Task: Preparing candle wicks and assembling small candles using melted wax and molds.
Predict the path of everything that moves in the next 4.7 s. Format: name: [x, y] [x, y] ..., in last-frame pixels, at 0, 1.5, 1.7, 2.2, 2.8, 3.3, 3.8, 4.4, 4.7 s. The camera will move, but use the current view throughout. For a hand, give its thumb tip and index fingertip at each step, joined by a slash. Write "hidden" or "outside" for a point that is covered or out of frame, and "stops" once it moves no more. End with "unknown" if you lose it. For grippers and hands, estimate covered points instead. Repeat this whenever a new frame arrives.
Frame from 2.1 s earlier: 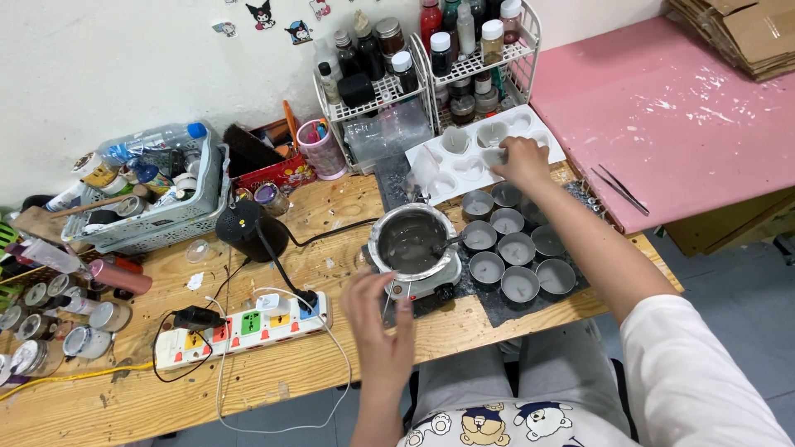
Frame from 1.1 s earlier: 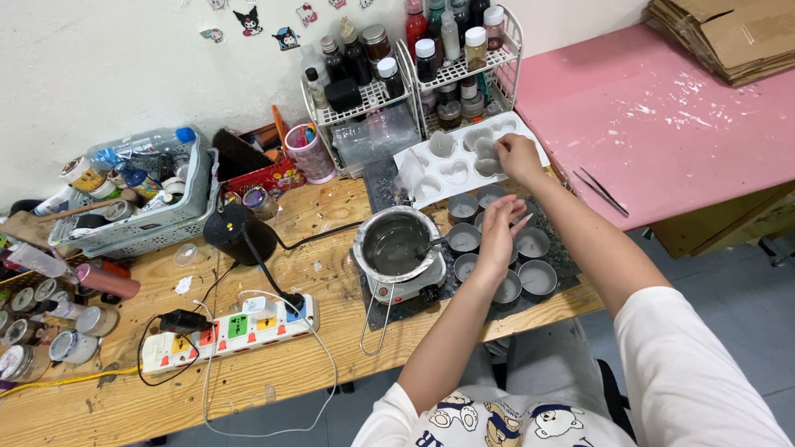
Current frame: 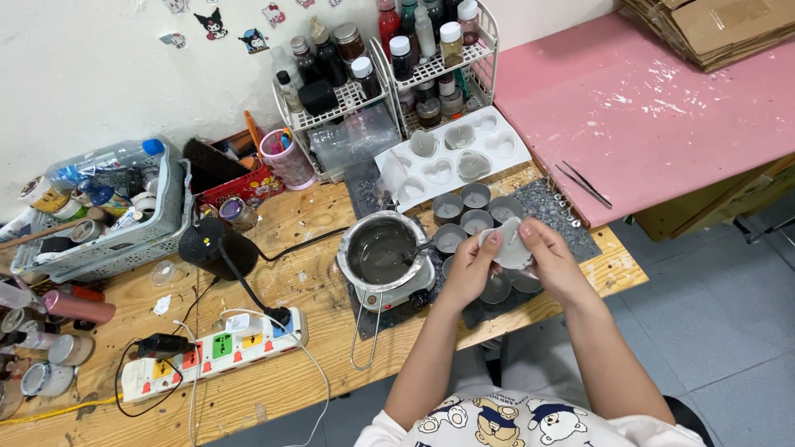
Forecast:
gray wax piece: [509, 245] [505, 261] [509, 255] [517, 243] [524, 245] [526, 248] [528, 250] [522, 250] [519, 244]
left hand: [495, 236]/[507, 244] [500, 254]/[499, 254] [503, 253]/[501, 246] [510, 256]/[503, 251] [505, 254]/[507, 259] [505, 259]/[502, 257] [513, 266]/[507, 264] [504, 256]/[506, 261] [503, 251]/[506, 257]
right hand: [523, 225]/[509, 238] [506, 243]/[496, 253] [512, 235]/[500, 239] [531, 214]/[520, 227] [535, 228]/[528, 238] [514, 242]/[511, 246] [535, 219]/[526, 232] [543, 202]/[532, 228] [552, 184]/[537, 209]

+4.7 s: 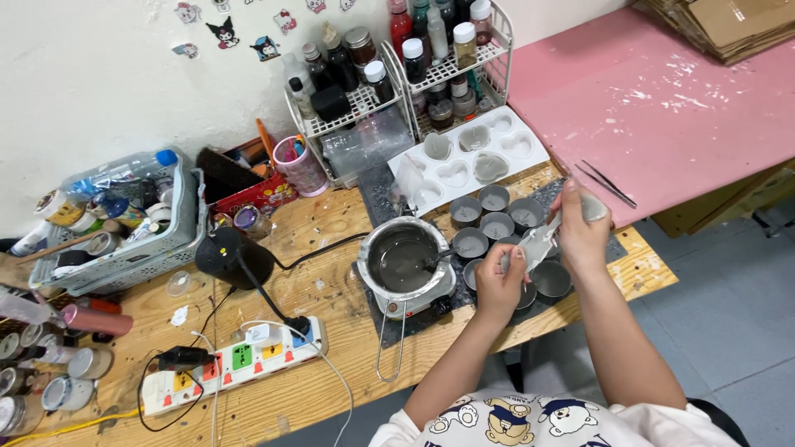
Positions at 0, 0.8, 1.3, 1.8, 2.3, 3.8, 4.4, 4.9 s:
gray wax piece: [538, 245] [529, 239] [532, 237] [534, 235] [537, 233] [544, 257] [452, 230] [409, 252]
left hand: [521, 251]/[524, 257] [513, 244]/[518, 250] [514, 243]/[515, 243] [512, 241]/[516, 244] [525, 249]/[518, 246] [525, 252]/[529, 260] [523, 247]/[530, 260] [519, 253]/[523, 248]
right hand: [572, 182]/[556, 208] [566, 140]/[549, 178] [407, 239]/[405, 223] [419, 240]/[416, 227] [564, 200]/[566, 195] [549, 264]/[548, 262] [464, 229]/[464, 212] [427, 251]/[426, 240]

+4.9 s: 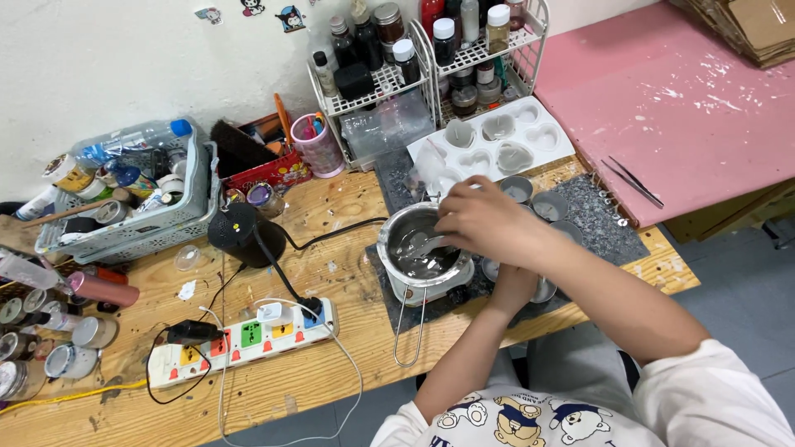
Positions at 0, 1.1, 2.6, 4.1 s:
right hand: [450, 245]/[450, 233] [558, 251]/[558, 251] [559, 254]/[564, 256] [506, 231]/[504, 222]

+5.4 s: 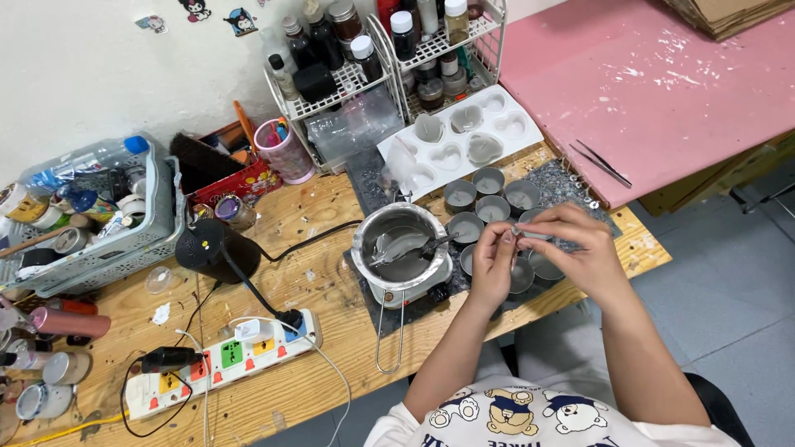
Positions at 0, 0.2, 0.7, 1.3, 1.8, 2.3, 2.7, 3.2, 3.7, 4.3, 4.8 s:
left hand: [509, 235]/[517, 233] [510, 238]/[519, 241] [511, 241]/[522, 248] [513, 244]/[519, 250] [513, 243]/[514, 222] [504, 238]/[511, 236] [507, 239]/[521, 245] [509, 240]/[520, 248] [515, 245]/[521, 248] [507, 242]/[515, 246] [508, 240]/[520, 234]
right hand: [527, 245]/[523, 225] [529, 245]/[526, 231] [524, 245]/[528, 234] [530, 228]/[530, 228] [472, 232]/[468, 225] [442, 222]/[436, 212] [534, 239]/[530, 222] [528, 249]/[529, 238] [525, 255]/[526, 244] [536, 263]/[541, 253] [519, 247]/[518, 227]

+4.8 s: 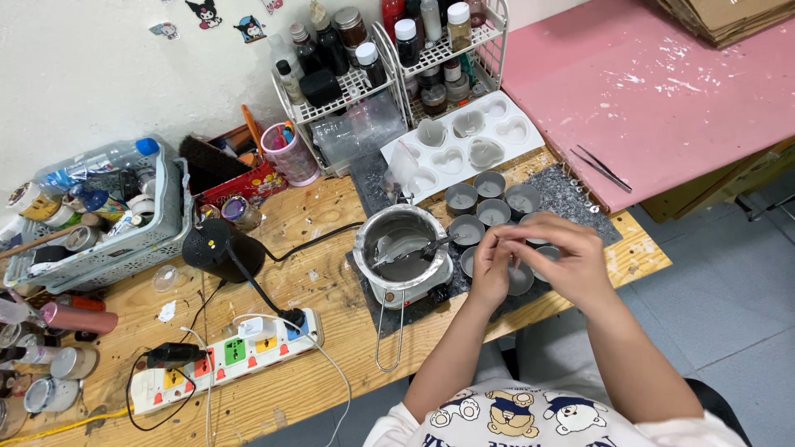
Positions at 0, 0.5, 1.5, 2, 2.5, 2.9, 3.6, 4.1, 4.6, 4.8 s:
short candle wick with metal tab: hidden hidden [510, 244] [513, 245] hidden hidden [531, 249] hidden hidden hidden
left hand: [506, 241]/[518, 235] [496, 232]/[505, 237] [504, 238]/[517, 242] [510, 240]/[520, 249] [505, 232]/[515, 238] [500, 230]/[509, 236] [531, 245]/[529, 253] [530, 245]/[530, 245] [525, 239]/[527, 241] [527, 242]/[527, 238]
right hand: [515, 247]/[513, 227] [481, 213]/[466, 195] [518, 253]/[517, 236] [518, 259]/[524, 241] [481, 234]/[485, 223] [447, 224]/[438, 211] [545, 257]/[541, 244] [560, 256]/[558, 247] [597, 220]/[603, 213] [595, 223]/[601, 217]

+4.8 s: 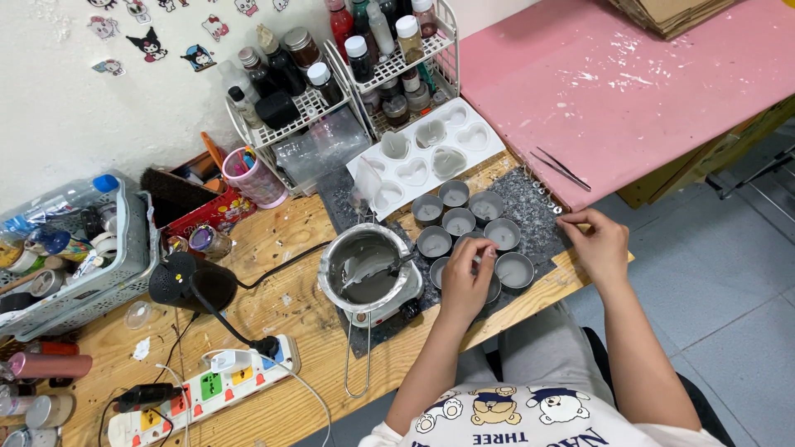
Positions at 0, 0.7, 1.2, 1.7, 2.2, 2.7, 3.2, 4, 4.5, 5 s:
gray wax heart: [448, 163] [448, 163] [448, 163] [448, 163] [448, 163] [448, 163] [455, 165] [455, 195] [490, 226] [497, 223]
short candle wick with metal tab: hidden [511, 252] [544, 228] [567, 209] [567, 209] hidden hidden hidden hidden hidden
left hand: [492, 250]/[493, 246] [508, 260]/[510, 245] [504, 257]/[502, 235] [502, 255]/[501, 239] [498, 253]/[498, 238] [500, 248]/[498, 235] [502, 241]/[499, 228] [462, 229]/[480, 220] [466, 225]/[482, 238] [476, 227]/[483, 245]
right hand: [562, 223]/[567, 216] [526, 254]/[521, 245] [552, 230]/[553, 223] [571, 214]/[580, 205] [571, 213]/[579, 204] [562, 204]/[573, 196] [453, 178]/[452, 151] [484, 201]/[474, 189] [507, 234]/[505, 227] [489, 242]/[484, 216]

